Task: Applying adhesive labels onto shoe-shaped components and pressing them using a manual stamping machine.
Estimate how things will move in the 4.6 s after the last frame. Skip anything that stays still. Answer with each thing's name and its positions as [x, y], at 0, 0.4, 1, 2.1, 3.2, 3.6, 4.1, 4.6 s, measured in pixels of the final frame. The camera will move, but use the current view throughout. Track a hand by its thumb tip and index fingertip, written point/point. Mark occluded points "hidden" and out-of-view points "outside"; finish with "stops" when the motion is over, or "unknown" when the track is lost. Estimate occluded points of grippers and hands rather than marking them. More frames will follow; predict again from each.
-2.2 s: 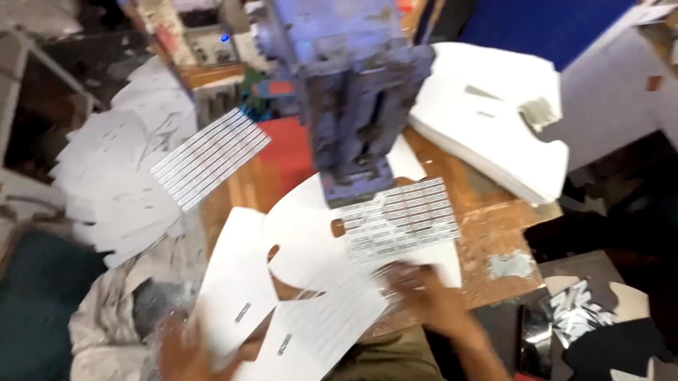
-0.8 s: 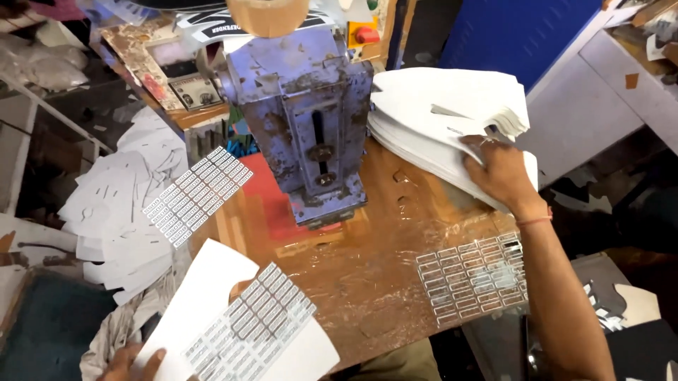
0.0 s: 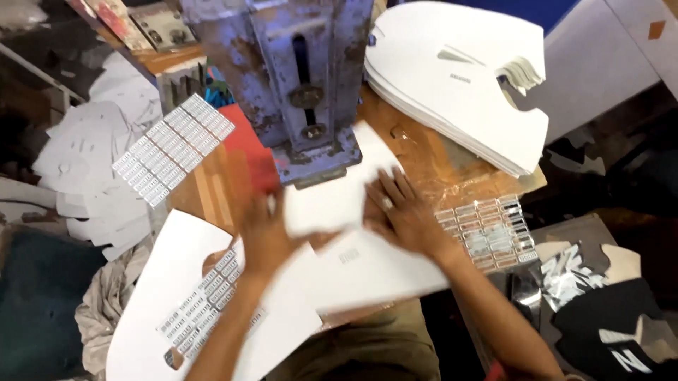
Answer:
white shoe upper: [344, 233] [333, 215] [332, 219] [302, 225] [297, 222] [300, 221] [297, 227] [290, 244]
nearly empty clear label sheet: [485, 235] [485, 235] [462, 249] [249, 180] [242, 180] stops
left hand: [318, 231]/[280, 185] [306, 202]/[281, 164] [325, 236]/[315, 201] [325, 233]/[299, 193] [322, 232]/[297, 194] [321, 232]/[297, 194] [321, 232]/[297, 195] [194, 286]/[159, 261]
right hand: [367, 225]/[368, 184] [357, 193]/[368, 160] [493, 273]/[487, 253] [334, 182]/[343, 186] [336, 215]/[340, 186] [336, 215]/[338, 184] [337, 216]/[340, 186] [387, 254]/[388, 227]

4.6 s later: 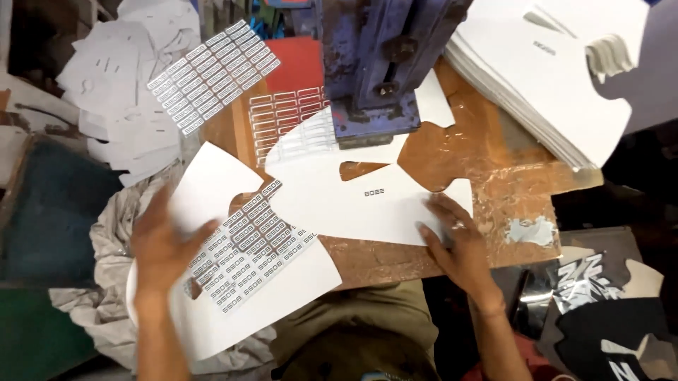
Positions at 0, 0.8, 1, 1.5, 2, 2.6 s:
white shoe upper: [222, 259] [322, 233] [324, 227] [88, 206] hidden hidden
white shoe upper: [366, 185] [366, 185] [366, 185] [366, 185] [379, 180] [260, 252]
white shoe upper: [549, 42] [549, 42] [549, 42] [549, 42] [560, 47] [653, 199]
nearly empty clear label sheet: [291, 125] [291, 125] [291, 125] [291, 125] [291, 125] [189, 226]
BOSS label sheet: [249, 246] [339, 248] [330, 317] [458, 203] [524, 244] [524, 244]
left hand: [218, 226]/[184, 195] [320, 205]/[297, 180] [316, 202]/[293, 174] [121, 266]/[98, 249] [330, 172]/[319, 134] [253, 252]/[231, 205]
right hand: [420, 228]/[426, 201] [375, 289]/[372, 284] [396, 303]/[385, 303] [510, 201]/[519, 188] [525, 132]/[575, 85] [598, 192]/[612, 164]

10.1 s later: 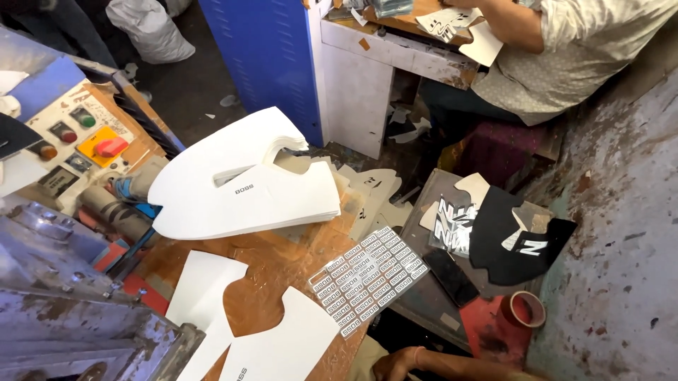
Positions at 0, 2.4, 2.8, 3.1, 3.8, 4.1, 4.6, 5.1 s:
white shoe upper: [249, 333] [249, 333] [249, 333] [249, 333] [249, 333] outside outside outside
BOSS label sheet: [368, 278] [368, 278] [368, 278] [368, 278] [352, 279] [364, 265] [261, 360] [227, 322]
right hand: outside [311, 354]/[295, 359] [374, 258]/[353, 256] [358, 284]/[334, 287] [387, 273]/[400, 242] [396, 244]/[404, 233] [316, 292]/[312, 282] [268, 274]/[266, 264]

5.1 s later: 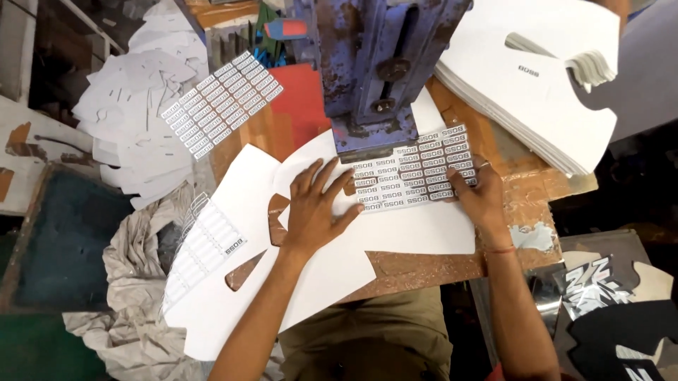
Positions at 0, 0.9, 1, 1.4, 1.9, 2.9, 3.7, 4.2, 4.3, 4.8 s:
white shoe upper: [249, 265] [249, 265] [249, 265] [249, 265] [249, 265] [249, 265] [259, 269] [265, 276] [263, 283] [69, 173]
left hand: [359, 205]/[349, 170] [366, 208]/[355, 172] [367, 208]/[355, 172] [366, 207]/[354, 173] [366, 208]/[354, 175] [256, 205]/[245, 172] outside/[194, 371] [171, 312]/[174, 306] [196, 311]/[182, 293] [147, 213]/[127, 201]
right hand: [450, 170]/[453, 161] [457, 169]/[459, 163] [457, 169]/[459, 163] [456, 168]/[457, 162] [455, 169]/[456, 164] [471, 221]/[478, 211] [247, 239]/[233, 214] [379, 251]/[376, 228] [414, 234]/[412, 218] [428, 225]/[433, 216]

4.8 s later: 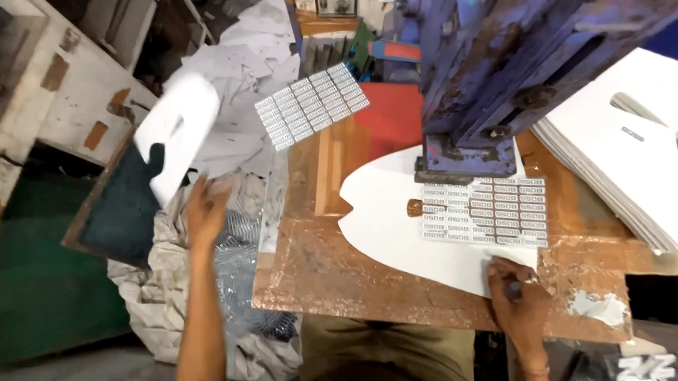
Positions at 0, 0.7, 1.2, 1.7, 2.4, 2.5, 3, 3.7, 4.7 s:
white shoe upper: [429, 220] [429, 220] [429, 223] [308, 255] [297, 255] stops
white shoe upper: [625, 127] [625, 127] [643, 135] outside [435, 236] [428, 219] [430, 219] [420, 227] [422, 229]
BOSS label sheet: [483, 212] [483, 212] [485, 213] [341, 240] [317, 248] stops
BOSS label sheet: [311, 106] [429, 275] [631, 306] [631, 306] [631, 306] [631, 306] [631, 306] [504, 215] [501, 217]
left hand: [221, 186]/[205, 171] [354, 264]/[346, 230] [398, 166]/[384, 154] [297, 225]/[278, 190] [427, 232]/[411, 168] [424, 205]/[407, 143] [419, 205]/[406, 170] [409, 220]/[418, 193] [426, 230]/[424, 195]
right hand: [490, 270]/[497, 262] [470, 287]/[476, 270] [606, 209]/outside outside [470, 243]/[486, 204] [467, 222]/[488, 186] [552, 266]/[607, 254] [525, 229]/[531, 214] [525, 228]/[529, 217]

